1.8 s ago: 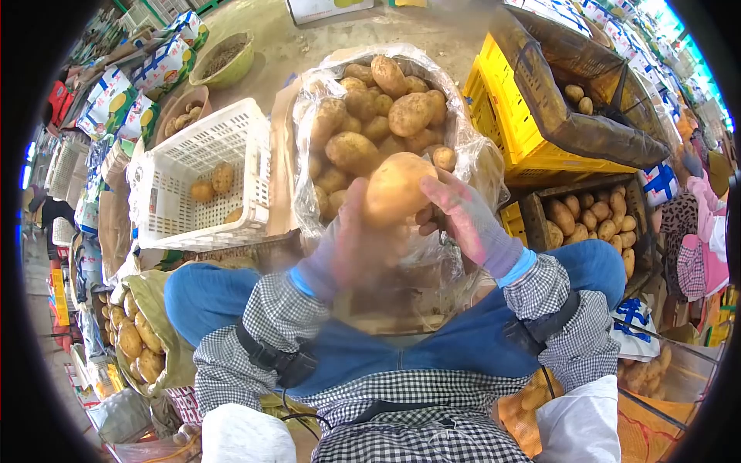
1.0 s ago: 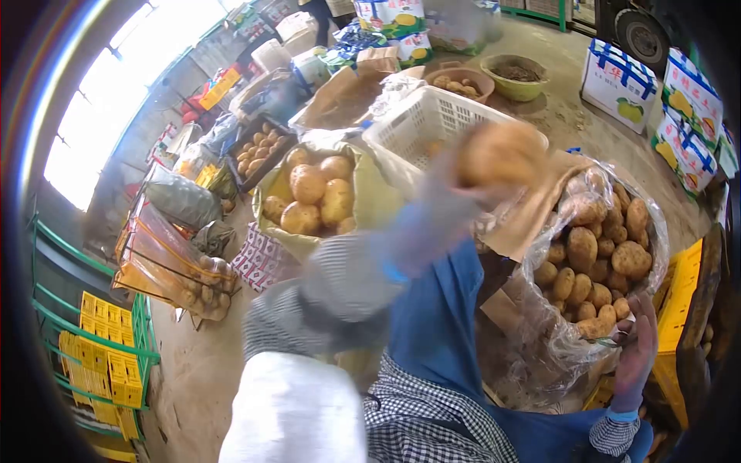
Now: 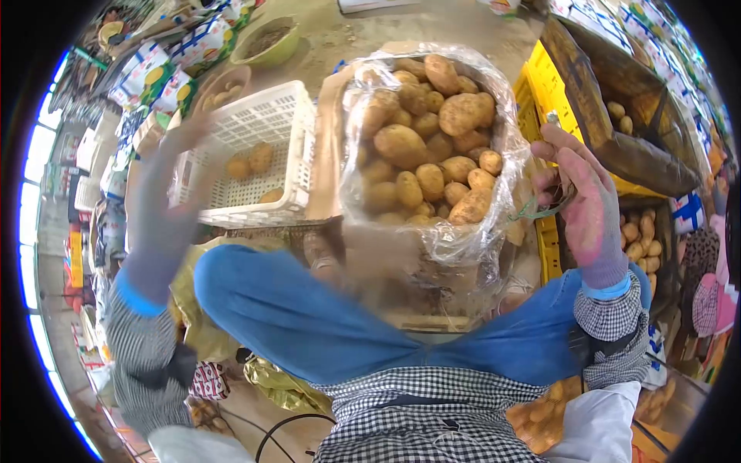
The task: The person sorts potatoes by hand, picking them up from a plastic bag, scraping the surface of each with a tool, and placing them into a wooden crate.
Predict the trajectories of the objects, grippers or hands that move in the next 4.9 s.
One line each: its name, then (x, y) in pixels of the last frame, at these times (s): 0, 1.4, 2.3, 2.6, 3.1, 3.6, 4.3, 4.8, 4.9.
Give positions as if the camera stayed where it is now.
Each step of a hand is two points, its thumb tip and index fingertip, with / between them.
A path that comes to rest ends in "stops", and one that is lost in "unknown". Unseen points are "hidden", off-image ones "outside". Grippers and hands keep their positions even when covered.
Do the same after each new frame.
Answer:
small scraping knife with green cord: (558, 156) hidden (502, 165) (503, 158) (507, 171) hidden hidden hidden hidden
oval tan potato: hidden (490, 194) (471, 178) (472, 176) (473, 174) (486, 189) (479, 184) (488, 200) (480, 209)
left hand: (210, 160)/(208, 121) (474, 230)/(473, 144) (455, 176)/(468, 155) (455, 170)/(464, 153) (458, 179)/(462, 149) (475, 222)/(468, 146) (476, 211)/(471, 157) (476, 224)/(477, 169) (463, 190)/(471, 169)
right hand: (572, 151)/(547, 132) (505, 239)/(493, 159) (500, 195)/(499, 152) (500, 193)/(497, 156) (503, 204)/(497, 168) (503, 227)/(494, 155) (494, 220)/(494, 157) (490, 240)/(496, 162) (487, 242)/(486, 174)

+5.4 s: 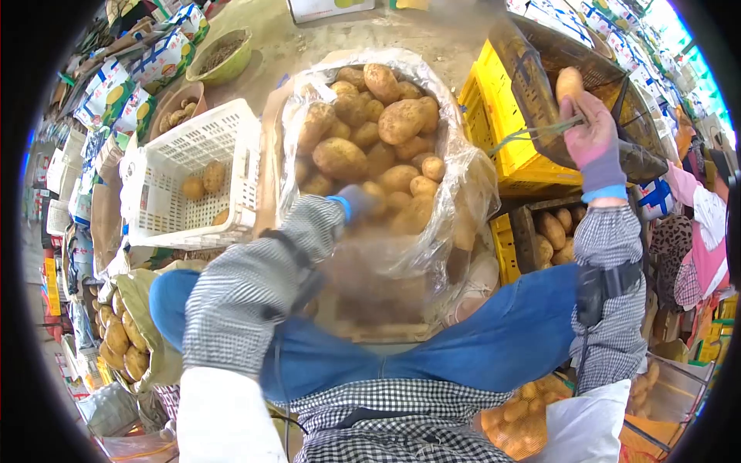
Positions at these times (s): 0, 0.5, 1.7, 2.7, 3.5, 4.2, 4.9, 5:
small scraping knife with green cord: (572, 120) hidden (546, 194) (647, 185) (625, 175) hidden hidden hidden
oval tan potato: hidden (387, 185) (558, 114) hidden hidden hidden hidden hidden
large oblong golden potato: hidden hidden hidden hidden (346, 155) (414, 185) (403, 200) (410, 200)
left hand: (379, 208)/(372, 209) (391, 206)/(386, 154) (377, 195)/(372, 174) (425, 164)/(431, 175) (355, 186)/(346, 128) (405, 227)/(396, 146) (396, 230)/(387, 168) (394, 223)/(389, 165)
right hand: (587, 97)/(579, 88) (431, 211)/(436, 159) (565, 157)/(555, 127) (690, 186)/(676, 144) (628, 140)/(630, 112) (419, 230)/(439, 146) (403, 248)/(418, 164) (415, 234)/(427, 163)

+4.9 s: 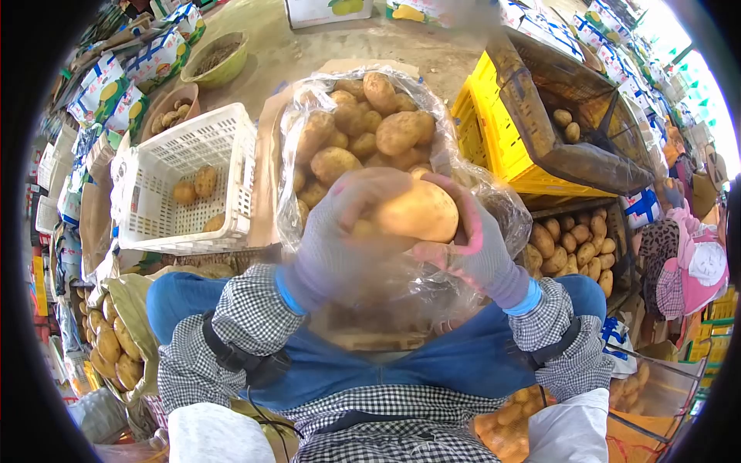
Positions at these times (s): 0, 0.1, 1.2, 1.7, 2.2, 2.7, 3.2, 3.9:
small scraping knife with green cord: hidden hidden (441, 173) (464, 169) (407, 189) (415, 196) hidden hidden
large oblong golden potato: (413, 212) (421, 212) (396, 224) (345, 203) (373, 222) (381, 230) (385, 220) (396, 207)
left hand: (407, 240)/(401, 181) (406, 234)/(403, 178) (369, 181)/(411, 198) (317, 165)/(356, 164) (377, 222)/(397, 186) (394, 278)/(380, 185) (391, 257)/(381, 186) (365, 197)/(374, 163)
right hand: (413, 258)/(426, 177) (425, 244)/(435, 177) (452, 217)/(437, 182) (468, 195)/(460, 147) (415, 215)/(401, 176) (422, 219)/(411, 186) (408, 251)/(385, 220) (410, 230)/(394, 191)

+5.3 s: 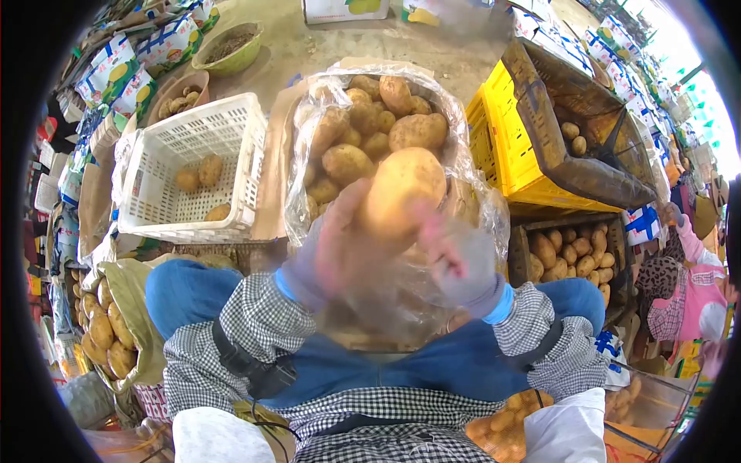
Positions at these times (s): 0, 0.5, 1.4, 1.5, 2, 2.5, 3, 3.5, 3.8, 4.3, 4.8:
small scraping knife with green cord: hidden hidden hidden hidden hidden hidden hidden (571, 181) (481, 207) hidden hidden
large oblong golden potato: (403, 193) (415, 209) (643, 213) (672, 262) (551, 292) (545, 303) stops
large oblong golden potato: hidden hidden hidden hidden hidden hidden hidden (411, 181) (418, 188) (426, 208) (428, 213)
left hand: (365, 183)/(407, 178) (412, 227)/(407, 174) (336, 179)/(348, 169) (322, 181)/(331, 172) (356, 190)/(354, 185) (361, 201)/(363, 211) (359, 191)/(359, 174) (416, 190)/(411, 175) (407, 162)/(411, 151) (426, 223)/(413, 167) (419, 220)/(412, 166)
right hand: (431, 241)/(419, 203) (429, 248)/(435, 170) (667, 264)/(668, 203) (679, 285)/(682, 252) (553, 307)/(568, 298) (578, 333)/(582, 324) (661, 259)/(658, 237) (568, 204)/(559, 188) (473, 237)/(477, 199) (433, 246)/(453, 184) (425, 257)/(452, 184)

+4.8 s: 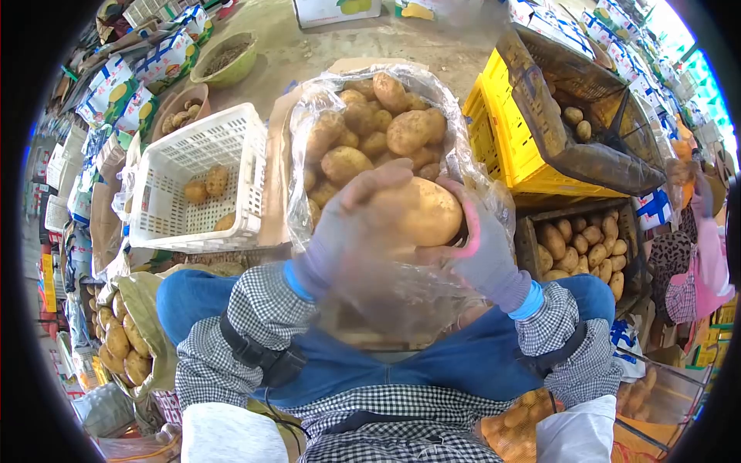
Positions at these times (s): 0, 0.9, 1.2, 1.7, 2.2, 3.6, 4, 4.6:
large oblong golden potato: (417, 213) (411, 231) (415, 230) (416, 228) (401, 228) (564, 330) (557, 332) (556, 332)
left hand: (404, 221)/(398, 166) (386, 211)/(400, 197) (390, 204)/(404, 192) (393, 211)/(400, 186) (347, 168)/(365, 178) (363, 205)/(363, 196) (367, 216)/(369, 210) (363, 216)/(367, 212)
right hand: (418, 257)/(441, 181) (434, 238)/(428, 195) (444, 222)/(430, 201) (420, 262)/(423, 198) (398, 264)/(417, 199) (557, 330)/(572, 322) (553, 333)/(569, 325) (595, 301)/(601, 302)

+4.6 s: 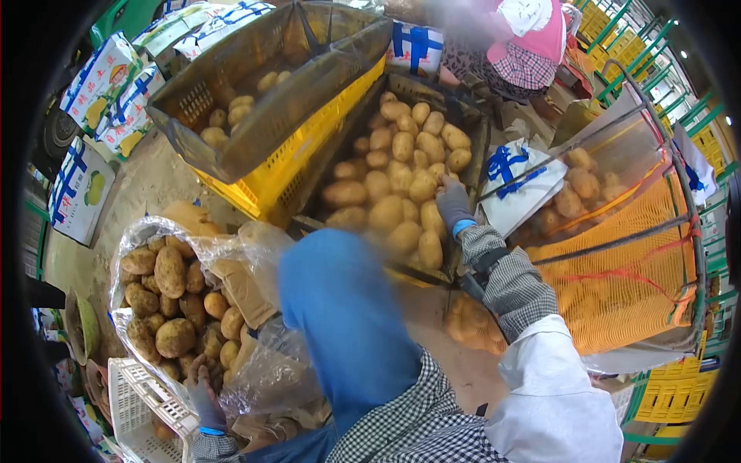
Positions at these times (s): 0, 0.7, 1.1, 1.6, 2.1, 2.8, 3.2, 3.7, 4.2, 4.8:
small scraping knife with green cord: hidden hidden hidden (163, 274) hidden hidden hidden (175, 317) (179, 337) (184, 359)
speckled oblong potato: hidden hidden (215, 304) (195, 331) (174, 365) (174, 365) (174, 366) (148, 284) (160, 293) (153, 325)
smooth long yellow potato: hidden hidden hidden hidden hidden hidden hidden (214, 302) (158, 353) (157, 379)
left hand: (201, 366)/(203, 358) (192, 369)/(192, 362) (195, 357)/(182, 341) (185, 329)/(203, 317) (186, 381)/(170, 352) (189, 383)/(166, 350) (171, 375)/(158, 350) (219, 306)/(209, 301) (178, 371)/(149, 341) (173, 389)/(131, 371)
right hand: (431, 188)/(440, 179) (369, 160)/(367, 152) (357, 94)/(347, 82) (178, 302)/(170, 278) (186, 380)/(171, 340) (197, 379)/(158, 351) (183, 381)/(163, 341) (146, 272)/(145, 280) (157, 284)/(158, 285) (147, 315)/(146, 321)

